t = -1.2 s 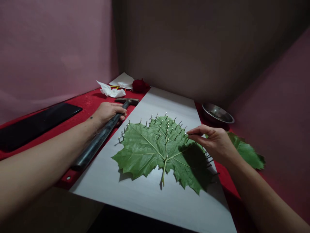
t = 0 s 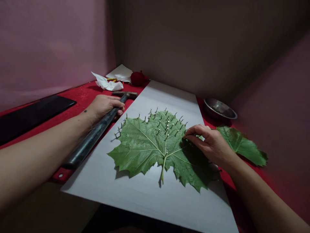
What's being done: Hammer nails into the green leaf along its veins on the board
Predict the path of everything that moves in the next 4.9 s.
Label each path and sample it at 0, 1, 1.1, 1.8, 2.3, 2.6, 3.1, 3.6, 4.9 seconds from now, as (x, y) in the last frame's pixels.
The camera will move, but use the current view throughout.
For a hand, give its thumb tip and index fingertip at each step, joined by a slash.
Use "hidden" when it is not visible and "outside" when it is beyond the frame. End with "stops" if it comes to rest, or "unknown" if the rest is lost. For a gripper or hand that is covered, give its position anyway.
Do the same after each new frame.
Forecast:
small metal nail: (184, 138) (186, 135) (190, 131) (186, 134) (185, 134) (184, 135) (185, 135) (184, 136) (183, 137)
right hand: (188, 136)/(187, 137) (190, 135)/(188, 135) (195, 131)/(193, 130) (189, 135)/(186, 136) (188, 135)/(186, 135) (187, 135)/(185, 136) (186, 136)/(185, 136) (186, 136)/(185, 137) (185, 136)/(184, 140)

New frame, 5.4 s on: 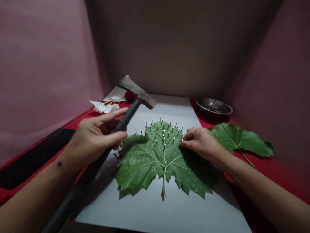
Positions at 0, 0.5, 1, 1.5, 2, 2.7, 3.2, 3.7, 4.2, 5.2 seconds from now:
hammer with dark handle: (114, 136) (155, 165) (154, 164) (151, 166) (146, 164) (151, 164) (158, 168) (157, 170) (160, 171) (161, 169)
left hand: (131, 134)/(130, 110) (159, 169)/(191, 141) (157, 164)/(175, 141) (156, 165)/(171, 142) (154, 163)/(167, 138) (161, 163)/(175, 137) (165, 166)/(180, 141) (161, 167)/(179, 144) (162, 167)/(184, 145) (165, 166)/(180, 144)
right hand: (182, 142)/(181, 146) (183, 143)/(182, 146) (183, 143)/(181, 145) (185, 144)/(182, 146) (191, 147)/(187, 145) (184, 160)/(179, 151) (183, 161)/(179, 151) (182, 162)/(179, 151) (182, 159)/(180, 152) (182, 158)/(179, 152)

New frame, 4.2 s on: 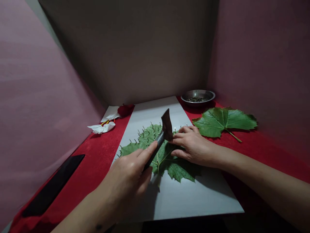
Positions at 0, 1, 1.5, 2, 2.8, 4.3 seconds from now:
right hand: (171, 153)/(170, 148) (171, 153)/(170, 148) (170, 153)/(170, 147) (170, 154)/(169, 146) (173, 152)/(171, 147) (181, 133)/(177, 139)

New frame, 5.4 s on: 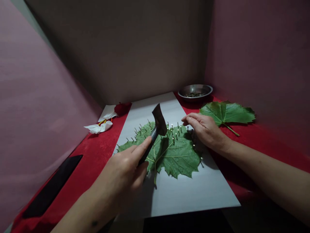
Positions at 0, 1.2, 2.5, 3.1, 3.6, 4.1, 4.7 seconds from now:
hammer with dark handle: (139, 164) (118, 161) (124, 162) (98, 155) (100, 156) (99, 156) (105, 158)
left hand: (146, 158)/(153, 138) (135, 158)/(136, 129) (136, 156)/(138, 133) (103, 136)/(110, 127) (110, 141)/(115, 131) (106, 141)/(110, 132) (110, 138)/(111, 136)
right hand: (187, 117)/(182, 124) (187, 118)/(182, 123) (187, 118)/(183, 123) (194, 93)/(192, 93) (188, 86)/(189, 86) unknown

